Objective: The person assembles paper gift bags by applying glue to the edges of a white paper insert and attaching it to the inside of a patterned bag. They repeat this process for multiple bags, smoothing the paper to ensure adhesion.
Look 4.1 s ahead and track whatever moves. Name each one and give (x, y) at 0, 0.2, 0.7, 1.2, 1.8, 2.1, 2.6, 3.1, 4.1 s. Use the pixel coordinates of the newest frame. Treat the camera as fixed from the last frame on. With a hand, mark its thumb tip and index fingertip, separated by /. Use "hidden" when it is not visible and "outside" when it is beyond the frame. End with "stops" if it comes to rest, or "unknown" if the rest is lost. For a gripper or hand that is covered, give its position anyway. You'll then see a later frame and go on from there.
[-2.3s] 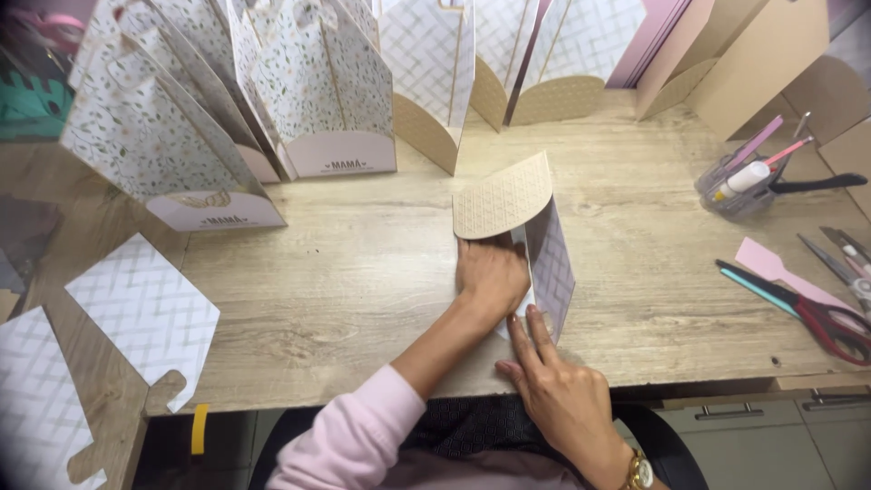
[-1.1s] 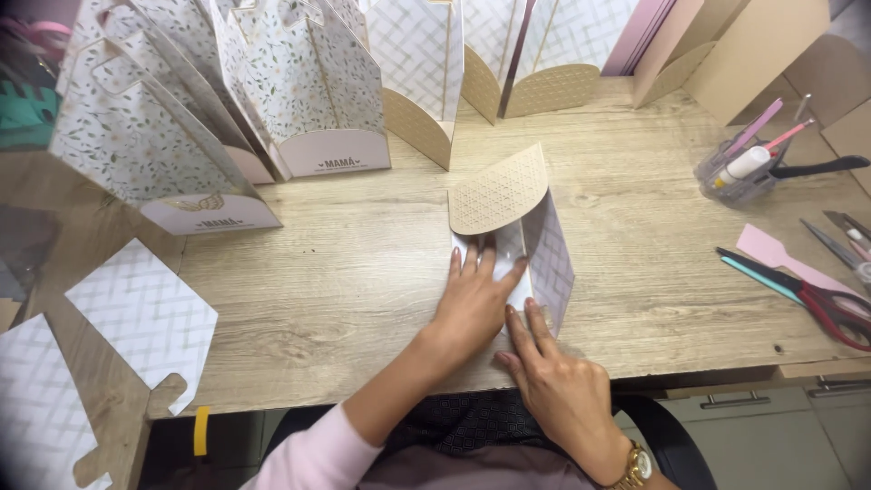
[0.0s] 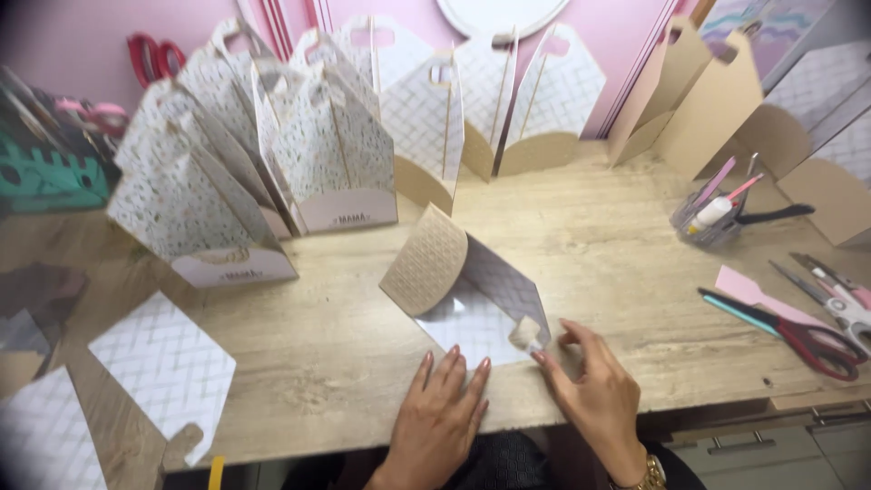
kraft gift bag with white plaid lining: (465, 290) (464, 282) (524, 162) (507, 136) (513, 150) stops
kraft gift bag with embossed flap: (656, 95) (656, 95) (656, 95) (656, 95) (640, 105) (628, 143) (489, 290) (474, 328) (450, 282)
white plaid paper insert: (166, 367) (166, 367) (166, 367) (166, 367) (166, 367) (166, 367) (166, 367) (148, 365) (41, 383)
left hand: (486, 404)/(487, 362) (489, 416)/(485, 363) (481, 405)/(470, 361) (458, 390)/(466, 367) (459, 392)/(474, 376) (491, 413)/(476, 378) (386, 370)/(371, 321) (224, 382)/(188, 361) (21, 459)/outside
right hand: (541, 358)/(563, 325) (559, 317)/(554, 316) (522, 101)/(530, 99) (515, 54)/(516, 51) (640, 74)/(643, 82) (651, 123)/(637, 120) (583, 303)/(581, 256) (544, 352)/(569, 305) (546, 362)/(555, 336)

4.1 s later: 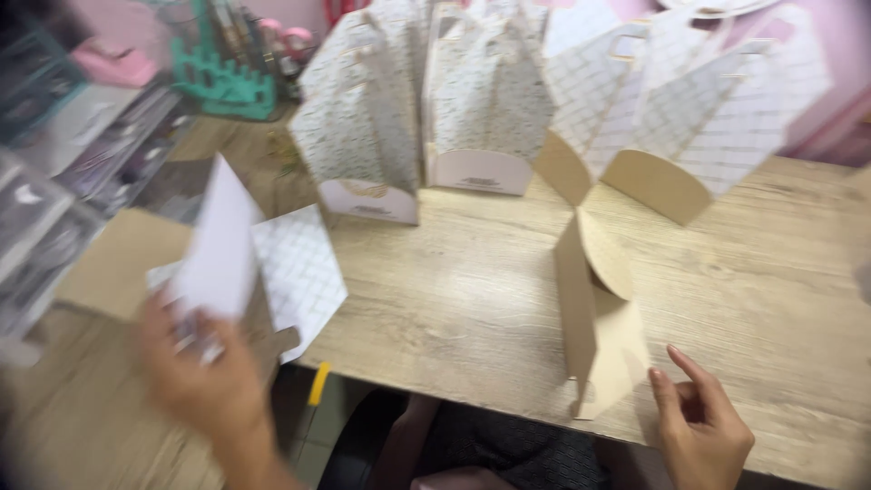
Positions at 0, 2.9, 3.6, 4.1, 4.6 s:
white plaid paper insert: (218, 256) (484, 337) (508, 324) (509, 318) (509, 317)
white glue bottle with yellow tip: hidden (627, 396) (618, 397) (620, 411) (637, 414)
left hand: (200, 311)/(169, 296) outside/(486, 461) (477, 375)/(529, 294) (479, 368)/(530, 288) (480, 367)/(530, 288)
right hand: (656, 374)/(674, 351) (624, 392)/(624, 391) (611, 392)/(616, 406) (613, 405)/(624, 428) (630, 406)/(636, 426)

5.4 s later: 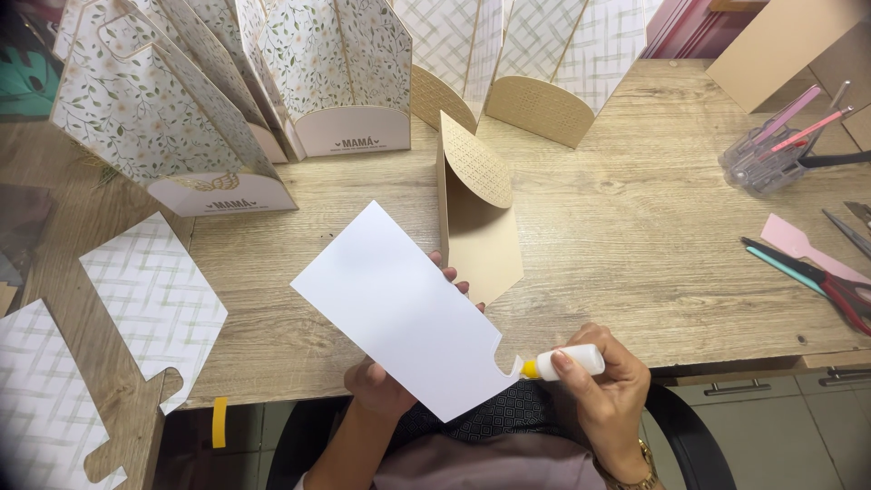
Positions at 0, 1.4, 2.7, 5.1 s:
white glue bottle with yellow tip: (565, 363) (503, 409) (389, 401) (501, 277)
left hand: (379, 373)/(428, 258) (382, 375)/(430, 261) (413, 373)/(449, 264) unknown
right hand: (557, 354)/(570, 375) (506, 393)/(515, 392) (426, 357)/(443, 345) (489, 265)/(509, 281)

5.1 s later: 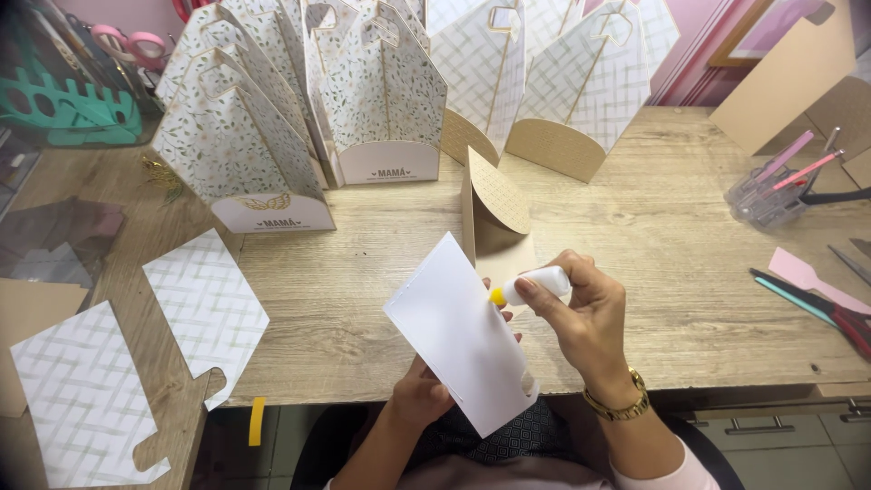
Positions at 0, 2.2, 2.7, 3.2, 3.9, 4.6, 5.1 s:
white plaid paper insert: hidden hidden hidden (498, 340) (518, 335) (538, 309) (513, 277)
white glue bottle with yellow tip: (532, 287) (751, 230) (804, 174) (771, 189) stops
right hand: (515, 284)/(533, 299) (757, 218)/(767, 233) (789, 165)/(813, 178) (558, 417)/(624, 375) (562, 372)/(582, 354) (573, 339)/(578, 287) (532, 296)/(552, 257)

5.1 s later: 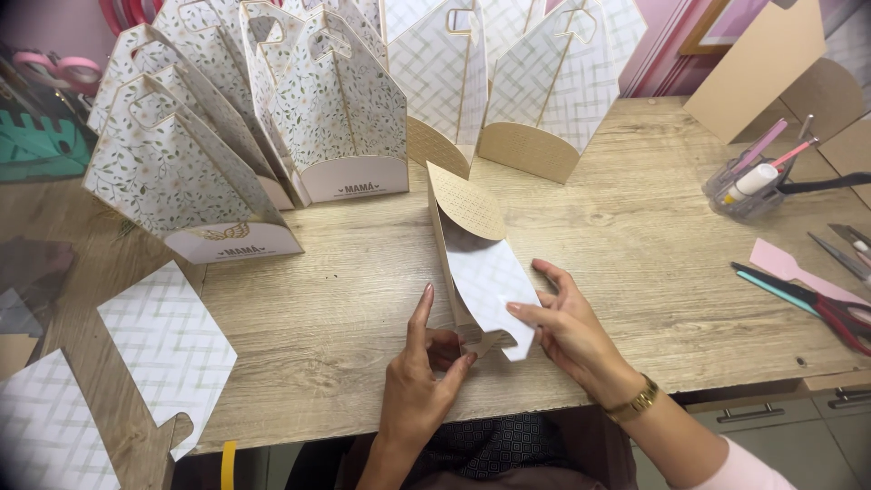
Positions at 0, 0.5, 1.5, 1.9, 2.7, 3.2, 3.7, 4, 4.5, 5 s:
kraft gift bag with embossed flap: (470, 252) (472, 248) (480, 250) (477, 244) (482, 244) (486, 252) (483, 246) (484, 254) (499, 264) (495, 264)
left hand: (476, 360)/(427, 288) (481, 359)/(434, 287) (465, 357)/(435, 290) (462, 346)/(435, 289) (459, 343)/(436, 292) (450, 357)/(410, 319) (471, 374)/(475, 339) (474, 375)/(478, 346) (476, 388)/(482, 361) (472, 379)/(482, 361)
right hand: (513, 309)/(532, 265) (501, 289)/(536, 235) (521, 283)/(535, 228) (522, 308)/(512, 289) (527, 305)/(515, 285) (563, 451)/(547, 447) outside (496, 438)/(504, 381) (497, 423)/(484, 349) (546, 332)/(522, 281)

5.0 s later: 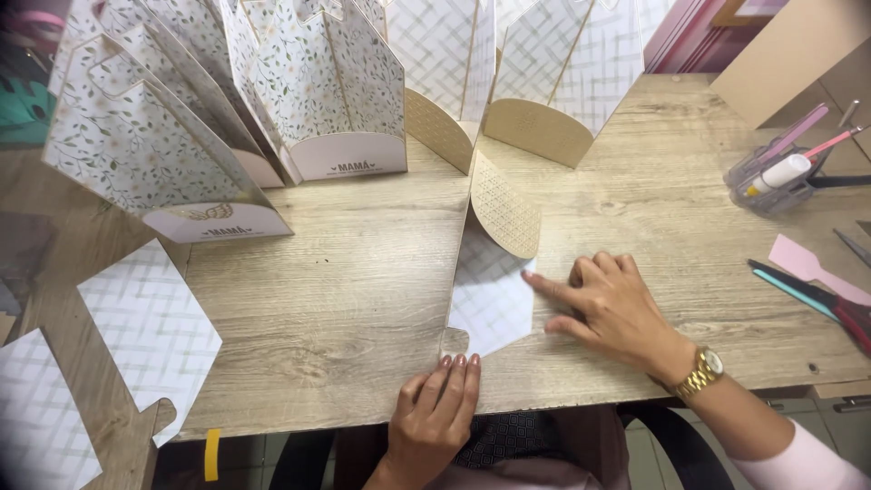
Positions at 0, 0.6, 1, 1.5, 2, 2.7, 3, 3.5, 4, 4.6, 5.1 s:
kraft gift bag with embossed flap: (495, 256) (495, 250) (496, 251) (500, 259) (505, 253) (504, 245) (503, 244) (502, 243) (502, 248) (507, 259) (510, 266)
white plaid paper insert: (491, 295) (489, 283) (489, 286) (492, 288) (513, 285) (523, 288) (523, 287) (521, 286) (520, 285) (503, 297) (507, 304)
left hand: (465, 379)/(477, 360) (474, 380)/(476, 359) (469, 389)/(478, 363) (509, 434)/(464, 352) (496, 314)/(487, 266) (514, 253)/(515, 262) (515, 249)/(520, 255) (519, 255)/(528, 256) (509, 295)/(540, 264) (488, 398)/(463, 351) (469, 361)/(479, 349)
right hand: (546, 329)/(524, 273) (485, 392)/(457, 317) (490, 395)/(454, 322) (493, 404)/(480, 322) (486, 401)/(498, 339) (486, 404)/(489, 337) (485, 400)/(488, 333) (485, 398)/(487, 334) (485, 402)/(496, 344) (474, 426)/(469, 352) (539, 346)/(547, 294)

